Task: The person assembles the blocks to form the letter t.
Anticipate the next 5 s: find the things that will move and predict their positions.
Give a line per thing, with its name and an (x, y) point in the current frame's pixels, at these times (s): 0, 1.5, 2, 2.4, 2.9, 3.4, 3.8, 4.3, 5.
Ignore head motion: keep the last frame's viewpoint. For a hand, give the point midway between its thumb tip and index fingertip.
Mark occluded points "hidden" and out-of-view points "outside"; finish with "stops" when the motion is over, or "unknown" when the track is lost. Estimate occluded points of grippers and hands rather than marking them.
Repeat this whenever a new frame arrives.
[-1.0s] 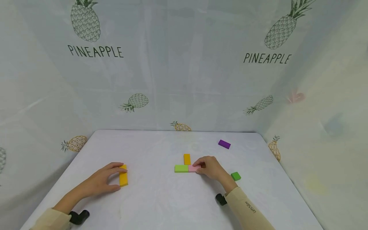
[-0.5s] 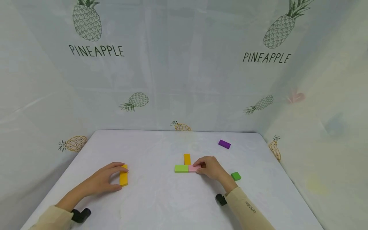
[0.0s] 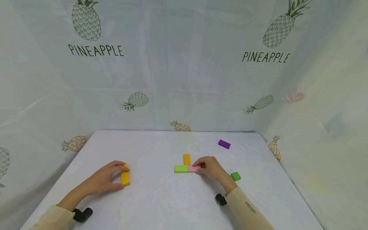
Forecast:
long yellow block: (125, 175) (155, 172) (171, 175) (177, 177) (180, 179) (184, 180) (187, 182) (188, 184) (188, 185)
left hand: (125, 182) (156, 179) (171, 182) (178, 184) (182, 186) (186, 188) (189, 189) (190, 191) (191, 193)

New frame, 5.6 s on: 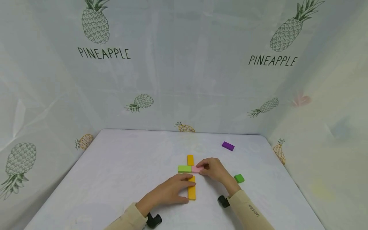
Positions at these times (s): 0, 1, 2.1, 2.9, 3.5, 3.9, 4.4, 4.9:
right hand: (199, 172) (199, 172) (199, 172) (199, 172) (199, 172) (199, 172) (200, 172) (212, 173)

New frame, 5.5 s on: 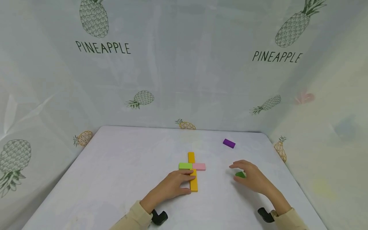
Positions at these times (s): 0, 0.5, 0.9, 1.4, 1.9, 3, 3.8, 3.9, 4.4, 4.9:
green square block: (240, 176) (241, 176) (240, 176) (241, 177) (240, 177) (222, 188) (210, 193) (209, 193) (204, 195) (202, 196)
right hand: (234, 176) (240, 180) (242, 181) (243, 181) (243, 182) (225, 193) (211, 199) (210, 199) (205, 202) (202, 203)

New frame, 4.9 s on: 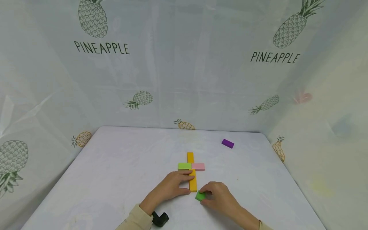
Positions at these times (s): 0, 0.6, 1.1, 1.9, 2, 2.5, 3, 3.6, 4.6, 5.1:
right hand: (201, 203) (201, 203) (199, 203) (198, 204) (198, 204) (198, 203) (198, 204) (201, 199) (223, 153) (228, 146)

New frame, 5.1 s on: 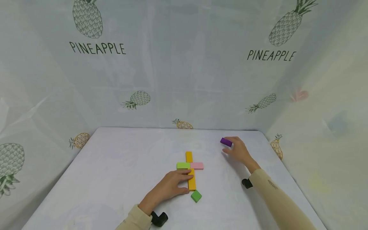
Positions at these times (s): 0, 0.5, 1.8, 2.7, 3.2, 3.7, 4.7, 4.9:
purple rectangular block: (226, 142) (226, 142) (226, 142) (226, 144) (225, 147) (223, 153) (218, 171) (218, 173)
right hand: (226, 145) (228, 142) (227, 144) (229, 145) (228, 148) (226, 154) (221, 174) (221, 176)

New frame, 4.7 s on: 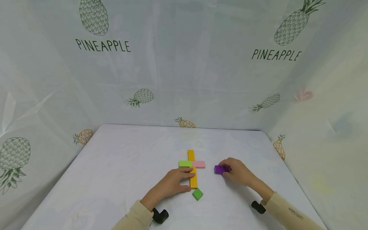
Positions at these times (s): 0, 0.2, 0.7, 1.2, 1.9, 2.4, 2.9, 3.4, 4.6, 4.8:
purple rectangular block: (221, 170) (221, 172) (220, 178) (218, 184) (215, 192) (213, 195) (212, 198) stops
right hand: (223, 173) (223, 175) (222, 181) (219, 188) (215, 196) (213, 200) (211, 203) stops

